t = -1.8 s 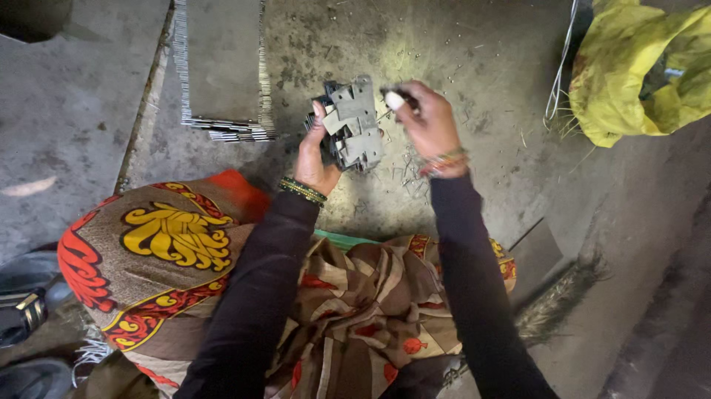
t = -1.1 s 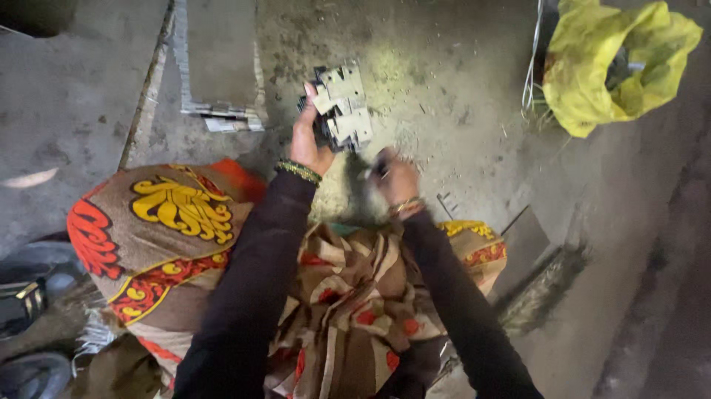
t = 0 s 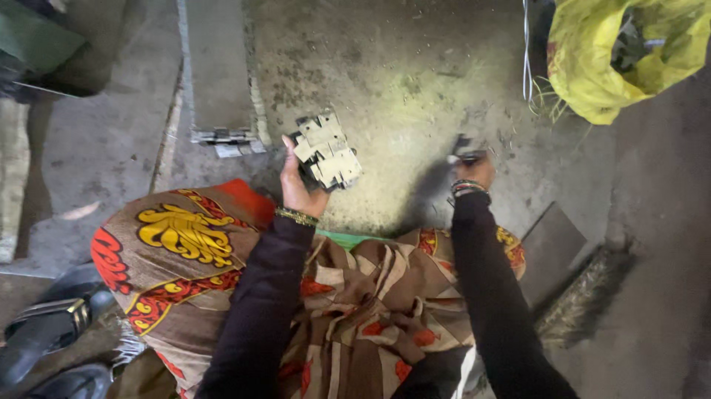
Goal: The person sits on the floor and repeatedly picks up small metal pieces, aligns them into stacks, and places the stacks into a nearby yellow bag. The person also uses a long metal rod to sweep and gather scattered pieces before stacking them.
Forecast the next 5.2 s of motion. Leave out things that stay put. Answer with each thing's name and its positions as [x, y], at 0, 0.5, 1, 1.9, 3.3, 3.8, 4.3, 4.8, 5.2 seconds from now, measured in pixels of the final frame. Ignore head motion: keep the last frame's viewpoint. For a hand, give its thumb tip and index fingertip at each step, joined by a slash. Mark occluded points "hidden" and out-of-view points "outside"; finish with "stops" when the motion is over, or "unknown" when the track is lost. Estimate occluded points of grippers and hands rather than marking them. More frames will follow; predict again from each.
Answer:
stack of notched metal plates: [327, 152] [326, 160] [322, 157] [345, 170] [358, 167] stops
small dark metal plate: [464, 151] [425, 165] hidden hidden hidden hidden hidden hidden hidden
left hand: [283, 142]/[317, 128] [284, 146]/[320, 133] [306, 149]/[322, 144] [334, 203]/[326, 136] [350, 195]/[347, 144] [349, 201]/[342, 135] [337, 200]/[355, 149] [348, 194]/[353, 154] [342, 171]/[348, 157]
right hand: [451, 156]/[462, 150] [424, 171]/[431, 165] [317, 181]/[337, 156] [360, 193]/[361, 155] [354, 191]/[381, 152] [350, 192]/[379, 152] [356, 189]/[374, 145] [353, 189]/[376, 142] [352, 192]/[379, 142]

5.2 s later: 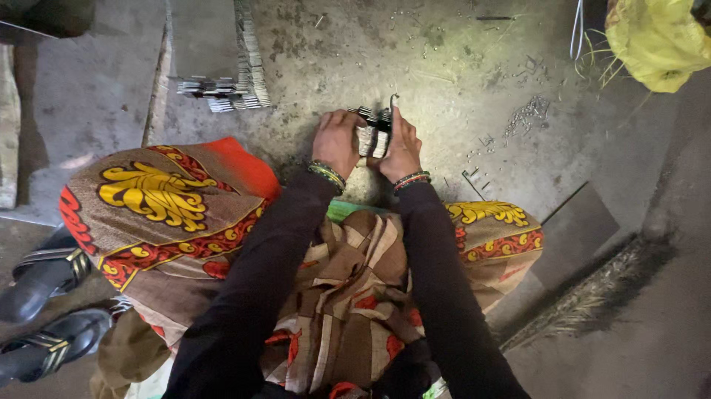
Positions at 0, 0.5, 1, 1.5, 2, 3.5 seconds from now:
stack of notched metal plates: [373, 133] [377, 134] [369, 142] [334, 131] [340, 145] [377, 116]
single notched metal plate: hidden hidden [369, 120] [419, 99] hidden hidden
left hand: [354, 139]/[361, 122] [370, 132]/[357, 116] [359, 122]/[357, 115] [427, 77]/[411, 70] unknown
right hand: [366, 162]/[398, 106] [370, 162]/[398, 109] [368, 163]/[399, 110] [352, 152]/[368, 121] [357, 169]/[372, 127] [363, 143]/[391, 80]

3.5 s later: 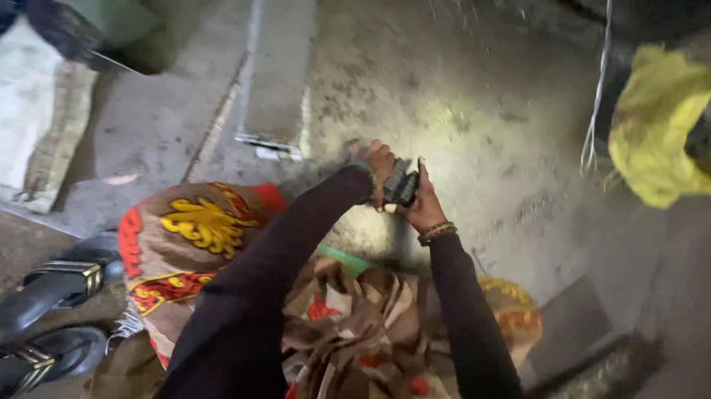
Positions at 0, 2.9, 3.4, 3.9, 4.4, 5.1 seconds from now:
stack of notched metal plates: [400, 183] outside [269, 5] stops
long thin metal rod: [599, 89] [599, 89] [563, 44] [442, 140] [550, 206] outside
left hand: [378, 208]/[387, 158] outside [308, 146]/[317, 108] [330, 186]/[344, 168] [327, 185]/[336, 159] [324, 180]/[340, 158]
right hand: [388, 208]/[420, 157] [419, 196]/[422, 171] [549, 124]/[556, 129] [409, 196]/[409, 189] [466, 263]/[456, 236] [455, 174]/[453, 170]

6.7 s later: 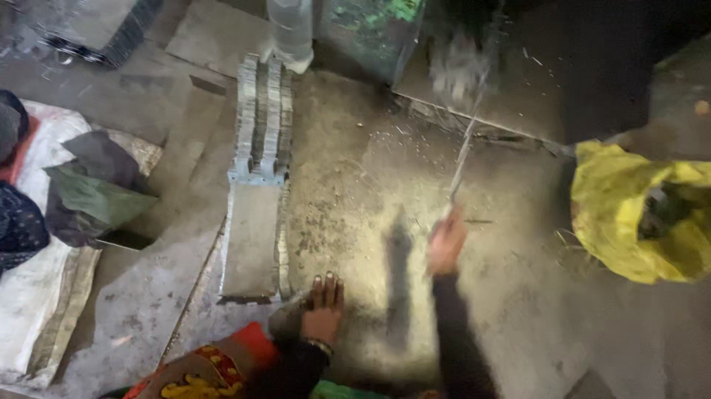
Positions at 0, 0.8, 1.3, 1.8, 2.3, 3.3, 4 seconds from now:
long thin metal rod: [467, 144] [454, 168] [449, 148] [444, 131] [489, 251] [485, 205] hidden
heap of loose metal plates: [461, 67] [429, 207] [417, 210] [410, 202] [420, 203] stops
left hand: [330, 308]/[338, 282] [328, 309]/[341, 282] [344, 314]/[338, 290] [328, 298]/[333, 277] [342, 297]/[347, 277] [335, 294]/[340, 271] [341, 307]/[338, 281]
right hand: [457, 208]/[464, 191] [428, 280]/[439, 258] [459, 35]/[473, 11] [443, 205]/[447, 183] [476, 391]/[488, 371] [435, 352]/[447, 329] [458, 26]/[465, 24]

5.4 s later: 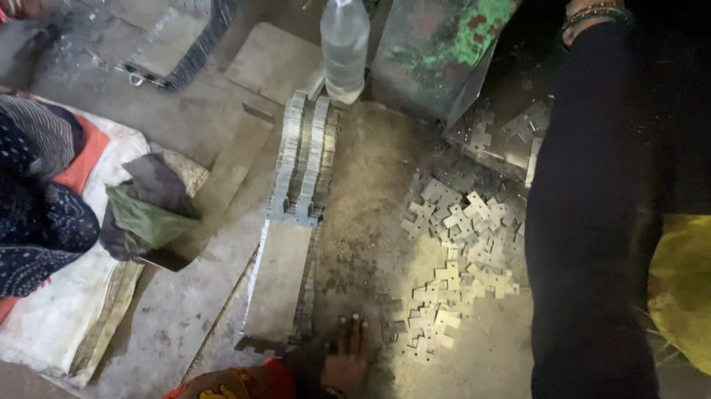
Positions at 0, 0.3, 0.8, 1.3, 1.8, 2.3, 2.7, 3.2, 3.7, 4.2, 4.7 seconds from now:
long thin metal rod: hidden [550, 123] [553, 191] [586, 116] [510, 216] [511, 204] [512, 194] [553, 204] [511, 389] [513, 351] outside
left hand: [367, 354]/[361, 324] [373, 350]/[364, 318] [357, 340]/[365, 315] [361, 352]/[364, 320] [354, 339]/[365, 312] [362, 350]/[362, 322] [363, 344]/[365, 316] [358, 325]/[365, 303] [363, 329]/[368, 306] outside outside/[377, 391]
right hand: [563, 24]/[568, 10] [537, 158]/[539, 149] [515, 293]/[534, 266] [567, 136]/[590, 108] [458, 350]/[473, 323] [538, 11]/[547, 18] [477, 286]/[494, 263] [511, 274]/[523, 253] outside outside outside

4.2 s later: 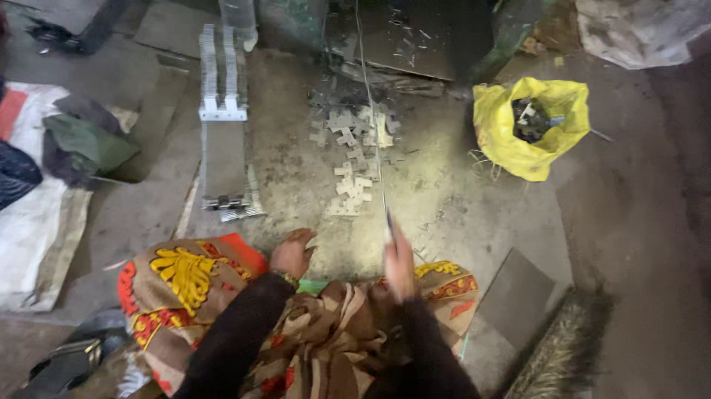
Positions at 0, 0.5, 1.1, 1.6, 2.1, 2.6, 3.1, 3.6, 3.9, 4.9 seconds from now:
long thin metal rod: [373, 122] [378, 170] [376, 153] [396, 227] [395, 169] [404, 217] [392, 229] [419, 167] [415, 122] [415, 122]
left hand: [312, 250]/[313, 235] [321, 249]/[321, 233] [317, 246]/[315, 232] [332, 247]/[330, 234] [322, 245]/[319, 233] [329, 252]/[328, 239] [327, 250]/[325, 237] [335, 227]/[334, 217] [315, 201]/[311, 198] [320, 197]/[325, 195]
right hand: [393, 243]/[394, 225] [403, 277]/[405, 257] [394, 244]/[396, 224] [426, 341]/[430, 325] [417, 251]/[421, 233] [423, 328]/[429, 311] [419, 332]/[422, 324] [445, 230]/[433, 229] [376, 188]/[385, 179] [359, 222]/[365, 213]

